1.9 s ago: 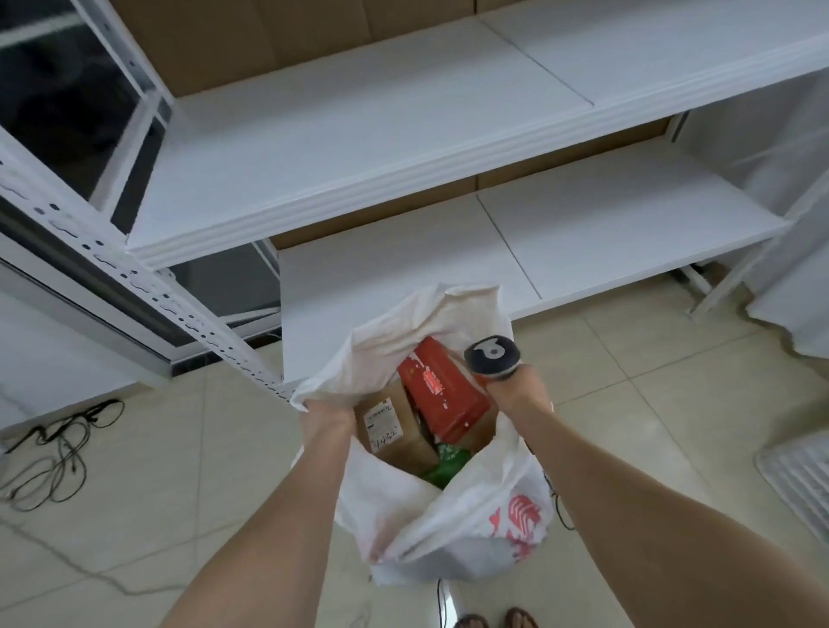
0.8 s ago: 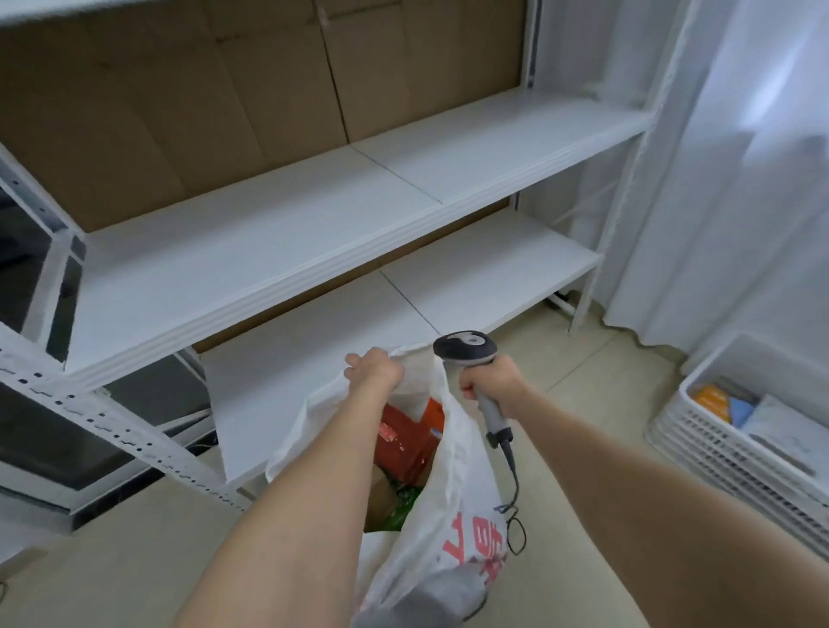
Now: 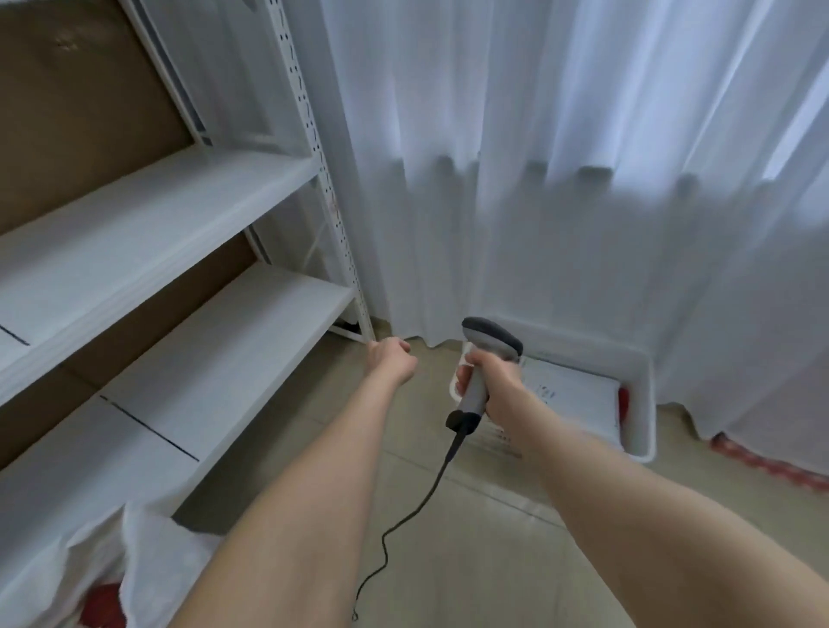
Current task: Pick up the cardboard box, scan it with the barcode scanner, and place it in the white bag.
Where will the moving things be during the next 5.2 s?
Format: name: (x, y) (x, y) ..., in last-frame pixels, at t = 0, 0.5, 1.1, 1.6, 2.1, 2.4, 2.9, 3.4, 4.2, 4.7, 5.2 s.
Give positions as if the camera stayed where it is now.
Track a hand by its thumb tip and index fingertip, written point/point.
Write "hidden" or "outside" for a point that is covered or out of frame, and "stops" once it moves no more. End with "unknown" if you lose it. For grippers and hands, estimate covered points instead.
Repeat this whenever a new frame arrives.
grey barcode scanner: (483, 369) (568, 314) (584, 346) (560, 402) (563, 339) (570, 291) (588, 217) (587, 172) (594, 149) (592, 145) (584, 145)
small labelled cardboard box: hidden (533, 415) (533, 415) (534, 412) (536, 333) (536, 277) (551, 205) (566, 147) (548, 157) (544, 158) (537, 165)
left hand: (407, 359)/(406, 346) (505, 311)/(505, 305) (533, 351)/(530, 355) (528, 394)/(512, 402) (515, 325)/(514, 332) (518, 279)/(502, 277) (521, 203)/(516, 197) (546, 171)/(536, 178) (532, 185)/(518, 186) (528, 185)/(515, 187) (521, 191)/(510, 194)
right hand: (463, 364)/(467, 363) (556, 308)/(556, 310) (574, 345)/(575, 346) (547, 396)/(551, 404) (551, 328)/(553, 338) (553, 280)/(561, 292) (571, 210)/(572, 216) (570, 176)/(572, 171) (577, 146)/(578, 150) (574, 142)/(576, 145) (568, 143)/(567, 148)

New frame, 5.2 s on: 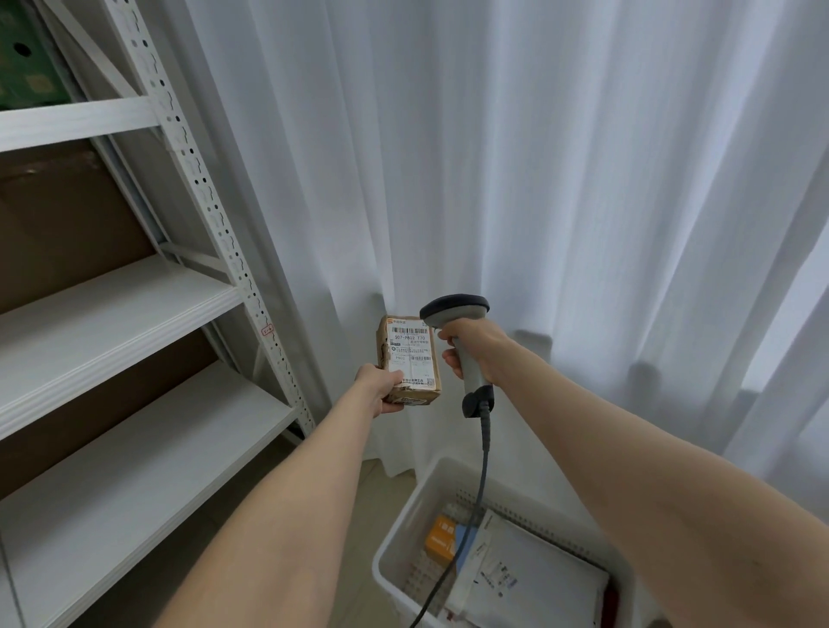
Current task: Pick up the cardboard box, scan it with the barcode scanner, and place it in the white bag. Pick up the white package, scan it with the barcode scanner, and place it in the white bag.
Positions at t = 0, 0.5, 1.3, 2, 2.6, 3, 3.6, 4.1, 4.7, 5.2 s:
grey barcode scanner: (465, 343) (467, 346) (460, 349) (458, 352) (395, 380) (194, 486) outside outside outside outside
small labelled cardboard box: (408, 359) (409, 364) (406, 369) (405, 372) (348, 401) (131, 521) outside outside outside hidden
left hand: (402, 379)/(395, 376) (402, 383)/(396, 380) (399, 388)/(395, 385) (398, 390)/(393, 388) (342, 418)/(331, 421) (115, 534)/(115, 554) outside outside outside outside
right hand: (442, 341)/(446, 343) (440, 345)/(449, 347) (437, 346)/(441, 348) (436, 349)/(439, 351) (370, 376)/(378, 378) (146, 492)/(176, 485) outside outside outside outside

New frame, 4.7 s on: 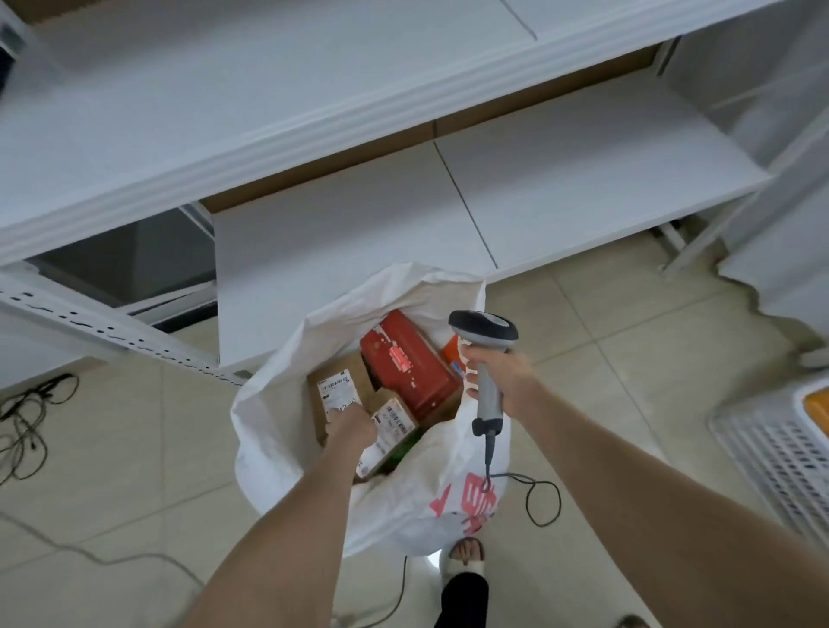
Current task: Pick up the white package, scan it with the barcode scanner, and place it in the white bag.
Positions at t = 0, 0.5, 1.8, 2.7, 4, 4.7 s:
grey barcode scanner: (487, 365) outside outside outside hidden hidden
left hand: (360, 425)/(359, 416) (657, 301)/(658, 291) outside outside unknown
right hand: (458, 356)/(466, 359) (802, 353)/(803, 357) outside outside unknown

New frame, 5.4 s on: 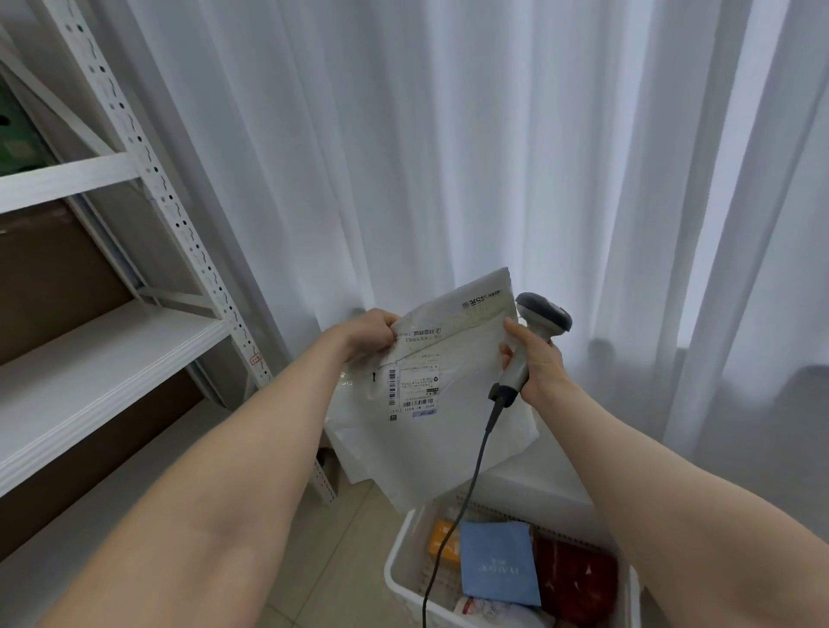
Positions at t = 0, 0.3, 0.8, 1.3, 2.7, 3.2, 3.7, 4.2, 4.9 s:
grey barcode scanner: (530, 343) (525, 356) (534, 332) (565, 349) (501, 360) (489, 379) (490, 385) (483, 391) (469, 395)
white padded mailer package: (434, 395) (434, 395) (423, 339) (447, 366) (416, 400) (398, 406) (397, 408) (393, 403) (380, 401)
left hand: (381, 344)/(404, 349) (371, 320)/(389, 326) (373, 329)/(331, 344) (388, 348)/(382, 346) (398, 368)/(380, 368) (386, 374)/(364, 361) (379, 373)/(364, 362) (370, 371)/(355, 363) (362, 372)/(345, 363)
right hand: (504, 322)/(512, 326) (493, 346)/(506, 345) (499, 318)/(508, 320) (531, 329)/(541, 334) (477, 363)/(480, 359) (467, 382)/(469, 382) (469, 390)/(474, 393) (465, 400)/(469, 402) (452, 403)/(457, 407)

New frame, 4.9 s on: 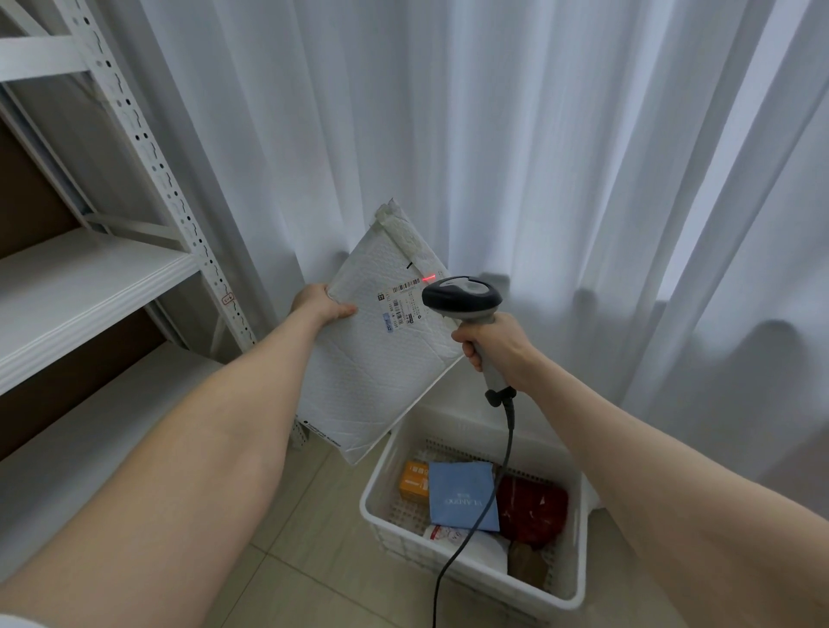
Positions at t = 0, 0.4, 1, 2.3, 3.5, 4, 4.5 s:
grey barcode scanner: (475, 330) (468, 329) (463, 329) (412, 365) outside outside outside
white padded mailer package: (380, 337) (374, 337) (370, 336) (299, 369) hidden hidden outside
left hand: (357, 309)/(338, 300) (353, 309)/(336, 302) (350, 307)/(331, 299) (298, 334)/(272, 328) outside outside outside
right hand: (456, 338)/(463, 341) (447, 335)/(452, 337) (444, 338)/(447, 339) (389, 364)/(393, 362) outside outside outside

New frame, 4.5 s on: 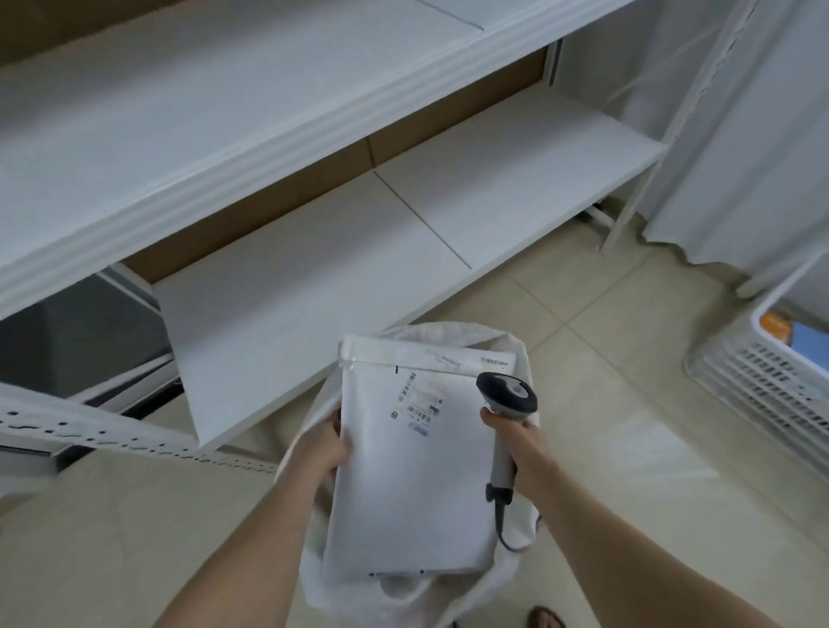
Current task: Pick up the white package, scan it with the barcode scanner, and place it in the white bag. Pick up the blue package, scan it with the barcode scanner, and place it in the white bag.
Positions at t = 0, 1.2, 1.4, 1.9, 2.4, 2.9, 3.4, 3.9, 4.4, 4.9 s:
grey barcode scanner: (505, 427) (392, 423) (494, 441) (495, 408) (497, 457) (487, 442) (502, 415) (551, 482) (601, 494) outside
white woven bag with red print: (414, 589) (395, 576) (405, 581) (395, 575) (366, 603) (430, 553) (431, 522) (464, 550) (465, 539) (465, 539)
white padded mailer package: (417, 460) (377, 482) (377, 482) (377, 482) (377, 482) (369, 474) (377, 441) (403, 470) stops
left hand: (350, 439)/(341, 431) (308, 390)/(261, 387) (323, 455)/(269, 457) (244, 437)/(249, 440) (197, 484)/(176, 471) (430, 562)/(420, 548) (421, 435)/(452, 409) (456, 585)/(428, 558) (464, 462)/(453, 446) (779, 375)/(747, 340)
right hand: (475, 418)/(485, 415) (374, 438)/(382, 431) (478, 450)/(489, 448) (475, 415)/(478, 410) (480, 450)/(483, 458) (467, 434)/(472, 436) (486, 414)/(487, 412) (531, 488)/(538, 489) (574, 496)/(586, 490) outside

